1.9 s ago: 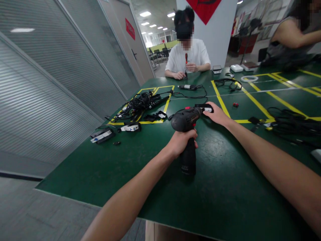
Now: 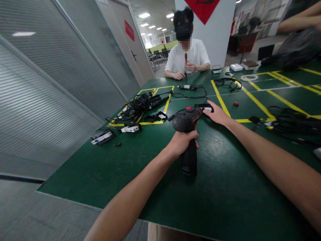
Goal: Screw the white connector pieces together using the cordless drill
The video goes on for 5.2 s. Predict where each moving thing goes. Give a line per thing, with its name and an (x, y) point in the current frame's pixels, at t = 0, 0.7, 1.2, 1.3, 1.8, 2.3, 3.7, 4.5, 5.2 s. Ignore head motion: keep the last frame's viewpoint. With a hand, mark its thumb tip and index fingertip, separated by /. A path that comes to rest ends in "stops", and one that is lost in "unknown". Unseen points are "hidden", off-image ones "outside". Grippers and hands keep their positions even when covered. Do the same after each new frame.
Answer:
right hand: (204, 111)/(207, 100) (204, 111)/(206, 101) (204, 111)/(206, 101) (204, 111)/(206, 101) (204, 110)/(206, 101) (204, 111)/(206, 101) (202, 110)/(206, 105) (203, 109)/(203, 106) (202, 109)/(203, 105)

